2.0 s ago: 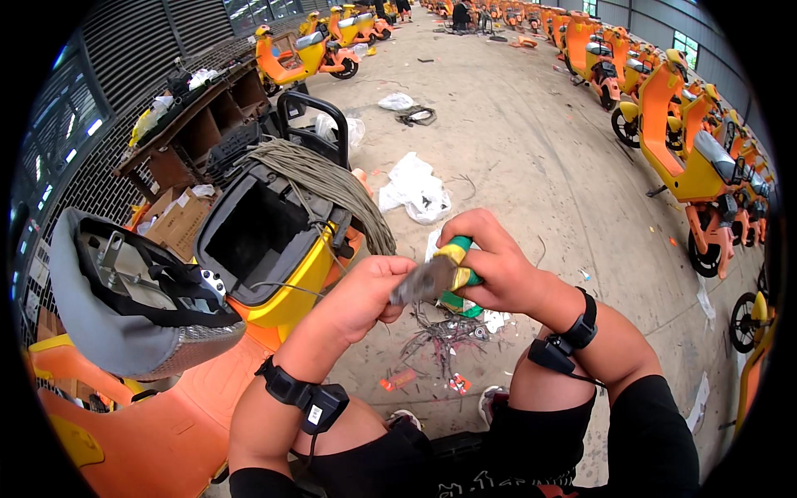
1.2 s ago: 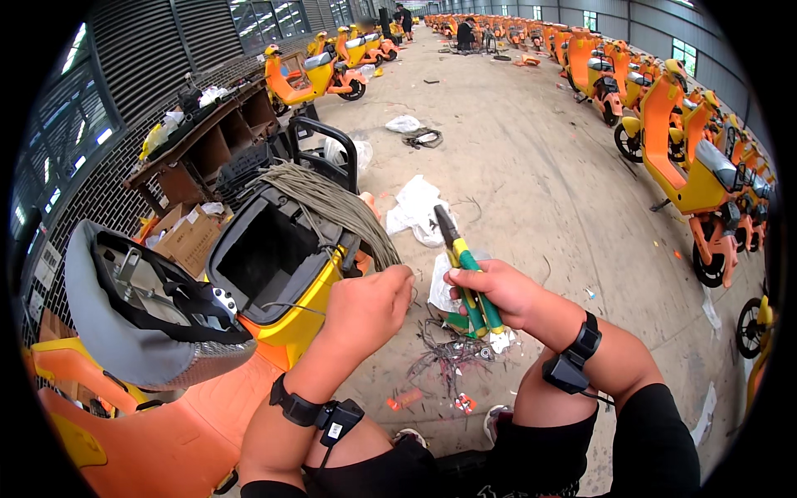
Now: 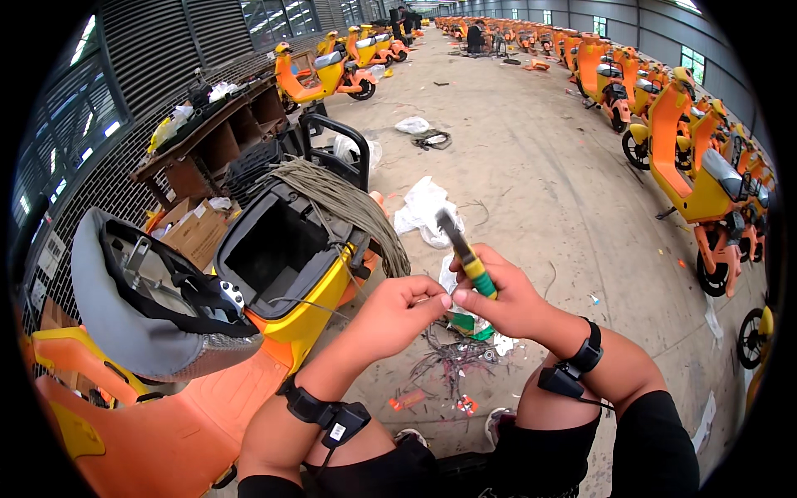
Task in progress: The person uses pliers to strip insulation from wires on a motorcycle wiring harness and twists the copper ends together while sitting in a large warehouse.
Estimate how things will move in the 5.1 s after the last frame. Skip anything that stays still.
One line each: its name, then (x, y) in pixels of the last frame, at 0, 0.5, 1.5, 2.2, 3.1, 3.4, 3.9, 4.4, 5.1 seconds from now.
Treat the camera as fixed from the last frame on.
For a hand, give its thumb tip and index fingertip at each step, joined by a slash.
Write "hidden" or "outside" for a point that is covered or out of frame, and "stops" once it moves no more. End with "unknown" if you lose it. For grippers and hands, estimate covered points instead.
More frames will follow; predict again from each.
green and yellow pliers: (472, 265) (470, 273) (473, 238) (538, 257) (694, 313) (399, 157) (454, 191) (442, 218) (441, 234)
short thin wire piece: (448, 299) (442, 288) (243, 352) hidden (288, 298) (347, 274) (404, 251) (388, 242) (410, 251)
left hand: (448, 301)/(447, 307) (434, 300)/(438, 292) (241, 363)/(241, 317) (250, 442)/(250, 433) (302, 303)/(310, 306) (383, 240)/(387, 240) (389, 242)/(391, 243) (368, 228)/(370, 228) (377, 234)/(380, 237)
right hand: (458, 302)/(457, 289) (456, 278)/(455, 287) (453, 239)/(456, 246) (517, 266)/(515, 267) (705, 245)/(632, 278) (305, 69)/(296, 164) (436, 209)/(442, 217) (427, 229)/(441, 245) (426, 253)/(434, 262)

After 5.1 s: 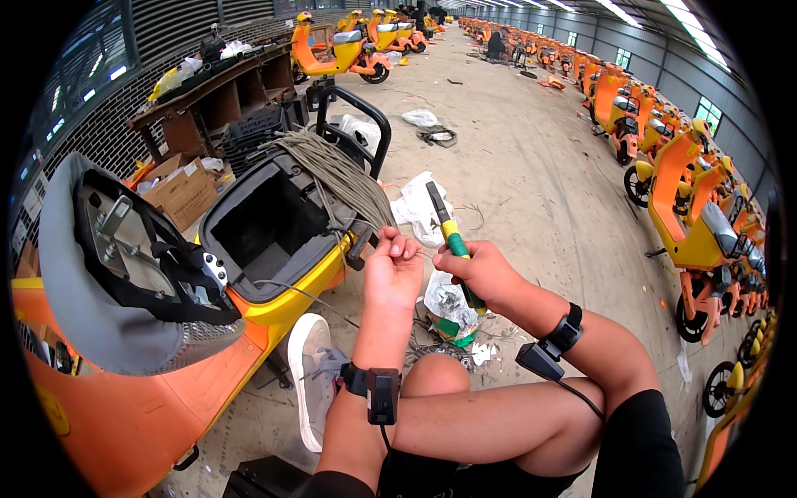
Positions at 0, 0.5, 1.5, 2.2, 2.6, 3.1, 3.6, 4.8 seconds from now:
green and yellow pliers: (453, 240) (490, 229) (496, 224) (466, 259) (463, 265) (461, 268) (467, 268) (472, 266)
short thin wire piece: (416, 251) (423, 246) (435, 235) (421, 217) (429, 233) (429, 236) (429, 239) (437, 240)
left hand: (382, 228)/(385, 231) (413, 220)/(401, 215) (428, 238)/(433, 240) (416, 225)/(423, 236) (424, 234)/(428, 248) unknown
right hand: (435, 258)/(440, 268) (470, 238)/(473, 249) (472, 230)/(475, 245) (454, 278)/(458, 285) (453, 286)/(467, 294) (453, 291)/(463, 294) (460, 289)/(467, 292) (465, 291)/(474, 291)

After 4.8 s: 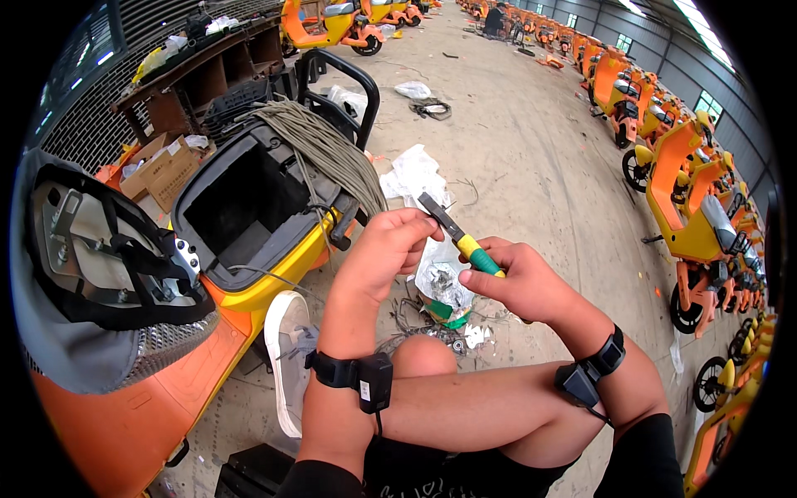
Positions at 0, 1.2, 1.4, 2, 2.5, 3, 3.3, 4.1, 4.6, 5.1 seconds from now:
green and yellow pliers: (472, 250) (476, 250) (547, 212) (488, 244) (506, 227) (522, 221) (512, 233) (485, 259) stops
short thin wire piece: (433, 219) (437, 212) (430, 209) (412, 201) (473, 251) (476, 246) (441, 216) (434, 209) (445, 217) (442, 219)
left hand: (432, 223)/(439, 237) (431, 211)/(436, 223) (374, 201)/(381, 210) (404, 202)/(415, 211) (467, 252)/(472, 266) (464, 251)/(468, 261) (433, 219)/(446, 223) (432, 212)/(440, 215) (441, 220)/(450, 224) (440, 221)/(450, 227)
right hand: (464, 279)/(473, 278) (469, 266)/(462, 278) (533, 206)/(530, 218) (472, 265)/(467, 263) (482, 244)/(482, 238) (501, 226)/(495, 225) (492, 240)/(487, 243) (470, 275)/(470, 279) stops

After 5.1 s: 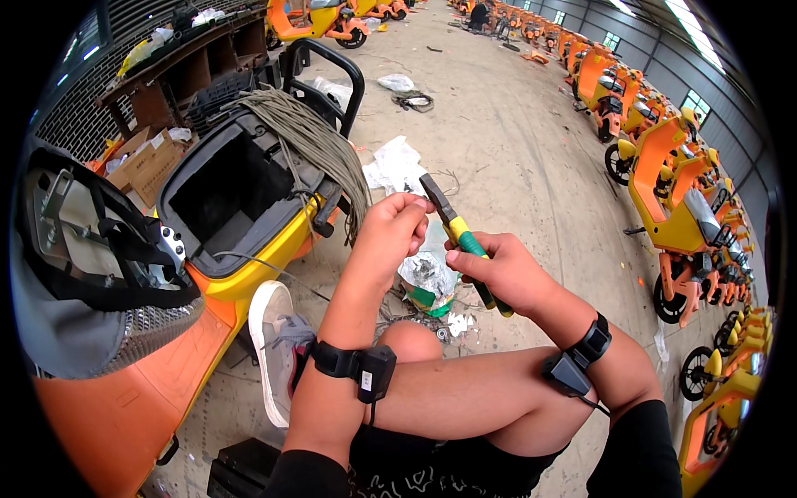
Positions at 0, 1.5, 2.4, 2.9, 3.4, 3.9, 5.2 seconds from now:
green and yellow pliers: (464, 239) (474, 241) (472, 248) (470, 250) (468, 253) (471, 249) (467, 260)
short thin wire piece: (425, 202) (400, 184) (417, 194) (419, 201) (414, 203) (417, 203) (403, 200)
left hand: (423, 204)/(433, 210) (389, 187)/(401, 197) (411, 198)/(419, 207) (414, 203)/(422, 212) (410, 204)/(415, 216) (416, 203)/(420, 214) (394, 192)/(401, 204)
right hand: (449, 258)/(450, 260) (465, 265)/(461, 258) (464, 270)/(463, 268) (465, 277)/(462, 267) (463, 273)/(469, 284) (466, 267)/(472, 274) (470, 271)/(470, 271)

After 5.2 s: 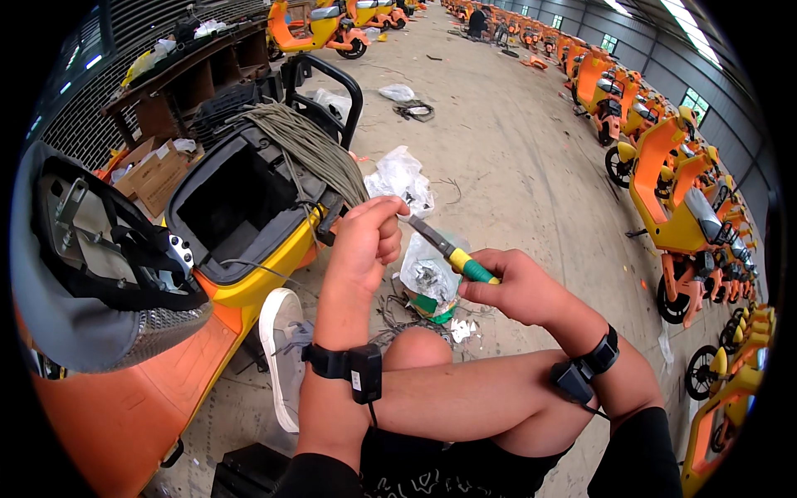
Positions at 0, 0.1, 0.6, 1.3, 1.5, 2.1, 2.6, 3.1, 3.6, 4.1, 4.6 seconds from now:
green and yellow pliers: (466, 265) (496, 231) (470, 263) (491, 235) (504, 225) (505, 226) (498, 226) (491, 233) (492, 238) (497, 239) (498, 238)
short thin wire piece: (403, 208) (416, 205) (408, 200) (438, 222) (468, 236) (473, 238) (469, 246) stops
left hand: (395, 201)/(402, 212) (408, 209)/(412, 220) (399, 199)/(405, 210) (438, 221)/(442, 233) (463, 238)/(467, 248) (466, 241)/(471, 252) (465, 246)/(469, 259) (461, 252)/(464, 256) (466, 251)/(463, 251) (458, 247)/(458, 244) (465, 253)/(463, 249)
right hand: (468, 275)/(469, 276) (484, 249)/(483, 255) (464, 285)/(468, 282) (475, 247)/(472, 251) (483, 238)/(480, 237) (488, 231)/(482, 239) (478, 240)/(478, 237) (475, 243)/(468, 248) (477, 242)/(470, 249) (486, 240)/(477, 247) (486, 242)/(478, 246)

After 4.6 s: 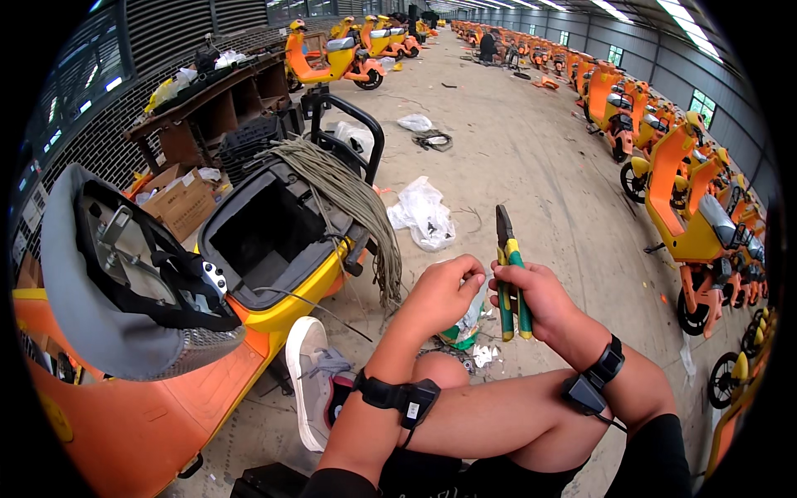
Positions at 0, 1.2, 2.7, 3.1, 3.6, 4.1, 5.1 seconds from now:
green and yellow pliers: (512, 265) (490, 268) (494, 283) (489, 286) (507, 274) (486, 267) (495, 273)
short thin wire piece: (487, 276) (475, 282) (471, 270) (465, 271) (478, 273) (476, 283) (473, 276)
left hand: (481, 280)/(479, 277) (474, 284)/(474, 286) (460, 277)/(461, 267) (459, 279)/(459, 270) (471, 278)/(471, 274) (468, 281)/(473, 283) (471, 280)/(467, 274)
right hand: (500, 269)/(494, 274) (476, 292)/(480, 277) (479, 267)/(471, 277) (475, 269)/(468, 278) (494, 272)/(488, 280) (479, 297)/(481, 278) (480, 274)/(477, 284)

